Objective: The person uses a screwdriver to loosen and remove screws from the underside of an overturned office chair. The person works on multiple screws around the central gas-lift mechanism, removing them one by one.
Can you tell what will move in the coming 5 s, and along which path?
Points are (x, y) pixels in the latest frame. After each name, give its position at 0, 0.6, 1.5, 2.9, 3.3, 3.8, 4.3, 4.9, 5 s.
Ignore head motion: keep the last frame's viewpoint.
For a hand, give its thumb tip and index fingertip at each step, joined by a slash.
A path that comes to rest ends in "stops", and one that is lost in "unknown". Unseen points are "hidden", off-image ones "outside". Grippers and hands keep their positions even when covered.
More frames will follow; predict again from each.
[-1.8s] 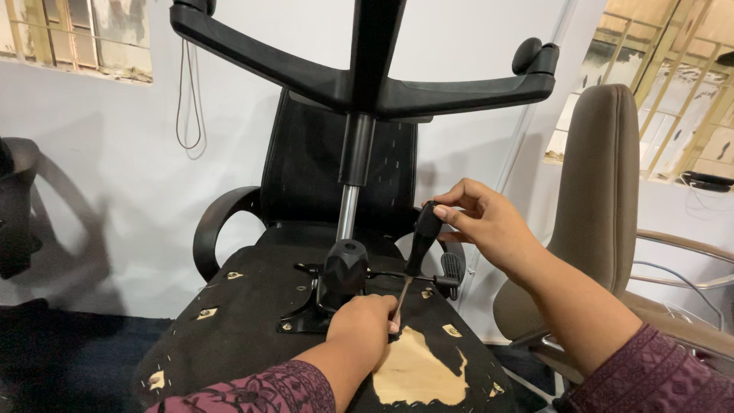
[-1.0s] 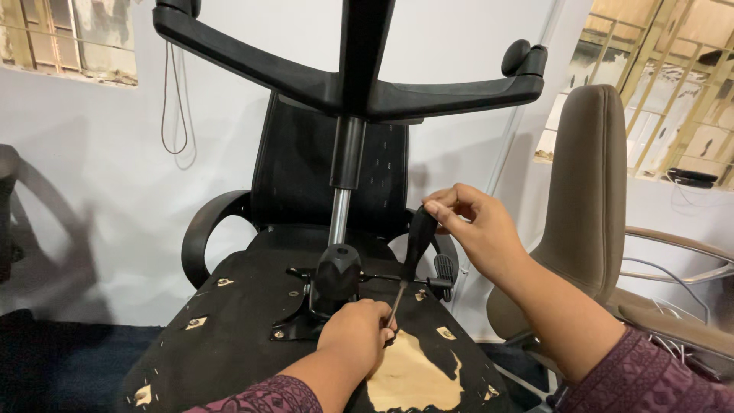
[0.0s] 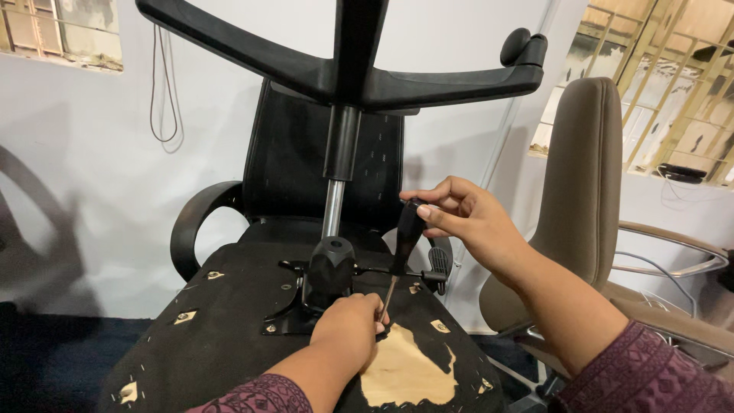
right hand: (425, 207)/(426, 207) (438, 204)/(441, 203) (430, 203)/(426, 203) (427, 210)/(421, 199) (423, 207)/(420, 194) (420, 213)/(416, 196) (430, 205)/(420, 194) stops

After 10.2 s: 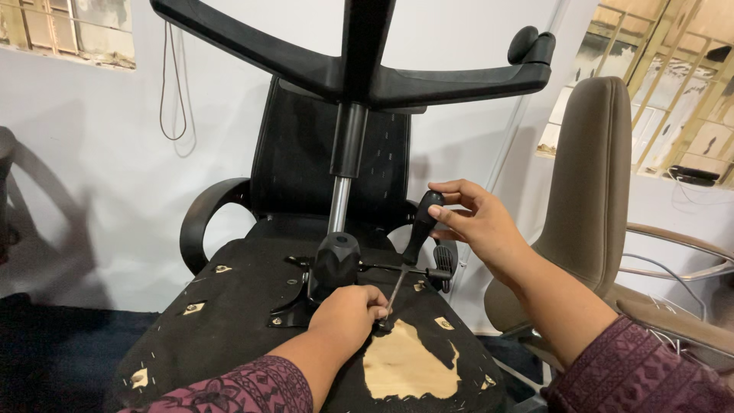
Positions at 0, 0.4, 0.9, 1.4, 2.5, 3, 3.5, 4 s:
black-handled screwdriver: (416, 241) (417, 240) (418, 241) (413, 243) (419, 241) (439, 241) (480, 237) (481, 236)
left hand: (386, 310)/(387, 313) (385, 310)/(386, 312) (386, 311)/(386, 314) (367, 321)/(387, 315) (383, 317)/(388, 321) (415, 316)/(411, 317) (449, 302)/(448, 294) (455, 308)/(449, 301)
right hand: (434, 209)/(429, 191) (433, 209)/(430, 192) (440, 203)/(431, 192) (431, 205)/(425, 195) (433, 205)/(439, 199) (452, 215)/(455, 190) (484, 207)/(497, 189) (486, 204)/(496, 189)

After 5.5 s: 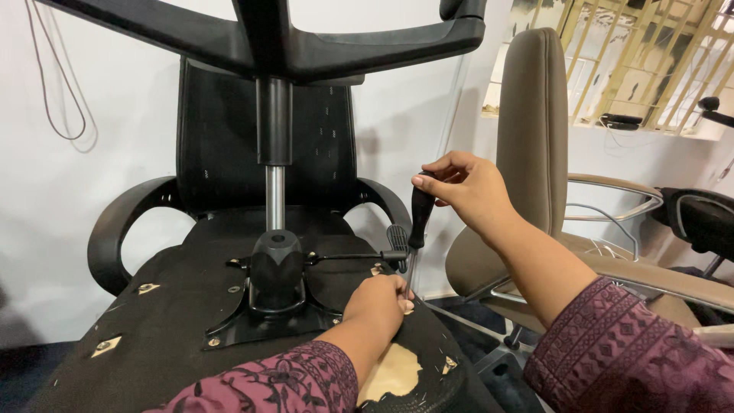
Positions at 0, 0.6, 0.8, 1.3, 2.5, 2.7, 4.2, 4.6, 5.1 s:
left hand: (407, 307)/(408, 298) (402, 306)/(407, 293) (402, 303)/(407, 294) (404, 305)/(404, 296) (409, 306)/(404, 283) (405, 299)/(400, 282) (405, 303)/(397, 283) (408, 303)/(400, 283) (403, 297)/(403, 288)
right hand: (419, 180)/(424, 176) (418, 181)/(424, 176) (427, 174)/(421, 170) (422, 176)/(426, 175) (441, 176)/(440, 158) (438, 182)/(437, 165) (422, 197)/(426, 172) stops

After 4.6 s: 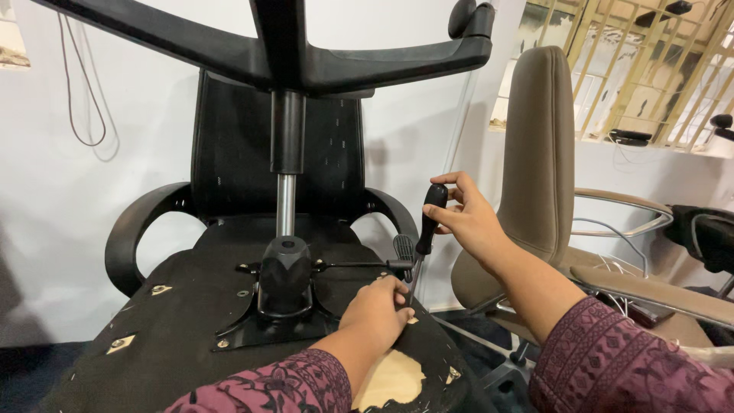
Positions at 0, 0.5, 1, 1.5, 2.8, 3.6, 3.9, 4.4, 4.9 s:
black-handled screwdriver: (427, 234) (427, 234) (428, 233) (404, 228) (367, 280) (367, 280) (364, 279) (358, 276) (348, 274)
left hand: (412, 312)/(405, 291) (408, 306)/(408, 296) (406, 312)/(408, 301) (405, 271)/(376, 238) (388, 280)/(376, 287) (387, 280)/(377, 283) (385, 281)/(375, 287) (379, 277)/(369, 279) (370, 273)/(363, 280)
right hand: (427, 208)/(433, 183) (429, 209)/(436, 182) (429, 208)/(436, 184) (414, 213)/(419, 167) (404, 310)/(415, 311) (404, 312)/(403, 302) (410, 320)/(397, 313) (414, 319)/(397, 305) (415, 315)/(398, 288)

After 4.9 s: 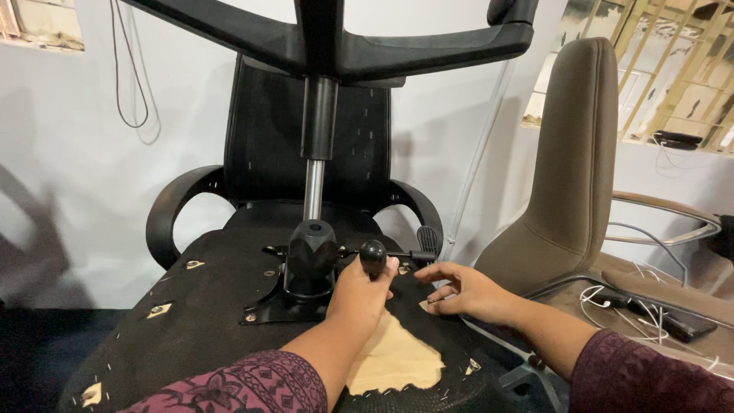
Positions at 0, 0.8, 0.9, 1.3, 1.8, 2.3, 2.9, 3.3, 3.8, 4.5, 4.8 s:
black-handled screwdriver: (374, 263) (375, 265) (375, 265) (375, 265) (376, 266) (377, 265) (376, 260) (376, 262) (361, 255) (346, 253) (362, 257)
small metal screw: (431, 304) (430, 303) (429, 303) (428, 303) (427, 303) (430, 304) (477, 335) (482, 358) (438, 316) hidden hidden
left hand: (396, 263)/(389, 269) (397, 263)/(389, 268) (398, 264)/(390, 269) (399, 263)/(392, 269) (398, 264)/(389, 272) (400, 263)/(392, 271) (399, 255)/(400, 264) (402, 257)/(402, 265) (389, 245)/(386, 255) (364, 244)/(360, 252) (386, 256)/(381, 261)
right hand: (438, 307)/(422, 280) (443, 309)/(420, 280) (432, 308)/(427, 287) (436, 303)/(426, 285) (434, 303)/(428, 286) (437, 300)/(425, 286) (480, 323)/(476, 321) (491, 347)/(484, 344) (450, 314)/(445, 307) (377, 317)/(375, 309) (427, 292)/(422, 289)

